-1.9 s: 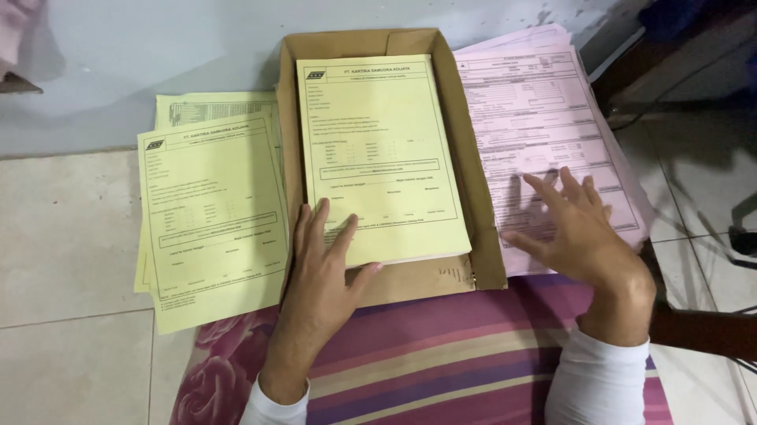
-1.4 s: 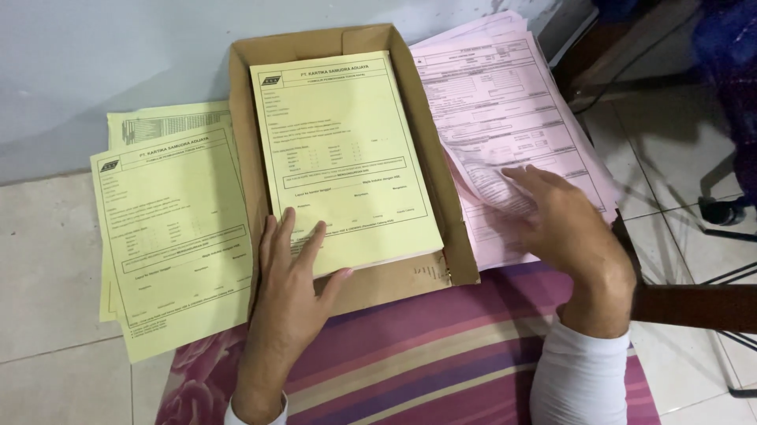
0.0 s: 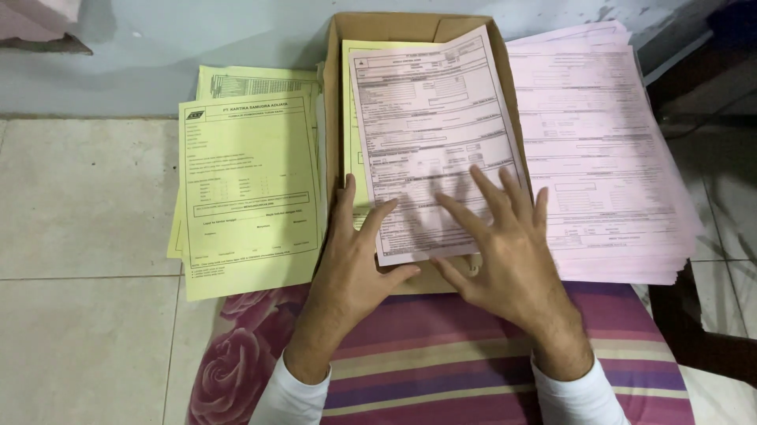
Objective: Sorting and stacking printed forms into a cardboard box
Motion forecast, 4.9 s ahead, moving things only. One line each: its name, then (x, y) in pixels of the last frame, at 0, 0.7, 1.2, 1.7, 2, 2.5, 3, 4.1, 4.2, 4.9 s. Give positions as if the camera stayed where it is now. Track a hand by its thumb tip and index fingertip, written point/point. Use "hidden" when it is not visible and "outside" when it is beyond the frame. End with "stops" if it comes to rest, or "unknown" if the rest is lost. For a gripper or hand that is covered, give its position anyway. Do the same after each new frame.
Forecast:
yellow form with logo: (251, 195) (251, 195) (251, 195) (251, 195) (251, 195) (255, 187) (244, 181) (426, 162) (431, 162) (432, 154)
left hand: (418, 272)/(396, 199) (417, 261)/(396, 200) (405, 254)/(384, 209) (415, 249)/(386, 194) (285, 220)/(291, 181) (283, 276)/(296, 194) (266, 210)/(254, 193) (439, 278)/(407, 203) (428, 280)/(397, 204) (420, 278)/(409, 209)
right hand: (433, 262)/(437, 193) (451, 253)/(456, 195) (446, 251)/(457, 194) (455, 257)/(457, 194) (453, 256)/(456, 203) (459, 250)/(459, 201) (464, 252)/(464, 204) (500, 224)/(489, 218) (507, 224)/(497, 215) (459, 257)/(480, 186)

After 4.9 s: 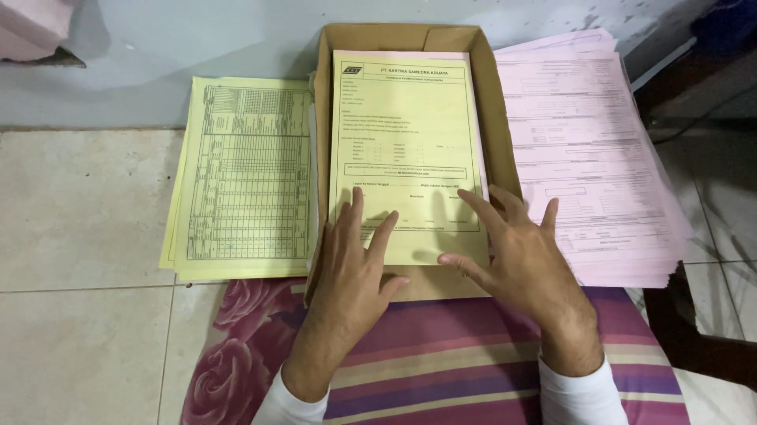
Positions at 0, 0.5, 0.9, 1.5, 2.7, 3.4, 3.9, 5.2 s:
pink form with faint print: (580, 168) (580, 168) (580, 168) (580, 168) (573, 160) (568, 158) (560, 146) (380, 190)
left hand: (406, 281)/(392, 212) (403, 268)/(394, 209) (405, 265)/(383, 215) (401, 261)/(379, 216) (390, 268)/(363, 216) (390, 267)/(363, 217) (387, 263)/(359, 216) (355, 243)/(301, 190)
right hand: (442, 260)/(461, 188) (459, 273)/(457, 202) (463, 270)/(462, 202) (488, 241)/(495, 190) (516, 268)/(537, 190) (511, 266)/(533, 187) (585, 232)/(615, 251) (451, 257)/(451, 218)

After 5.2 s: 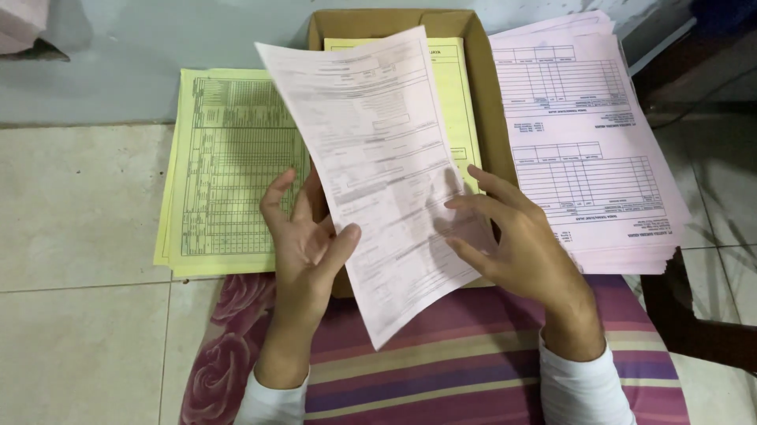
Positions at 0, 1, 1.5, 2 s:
pink form with faint print: (378, 177) (405, 142) (406, 142) (391, 140)
left hand: (354, 231)/(298, 179) (397, 259)/(372, 203) (386, 252)/(369, 200) (306, 227)/(287, 178)
right hand: (450, 244)/(450, 205) (444, 265)/(441, 195) (454, 255)/(447, 192) (443, 253)/(439, 200)

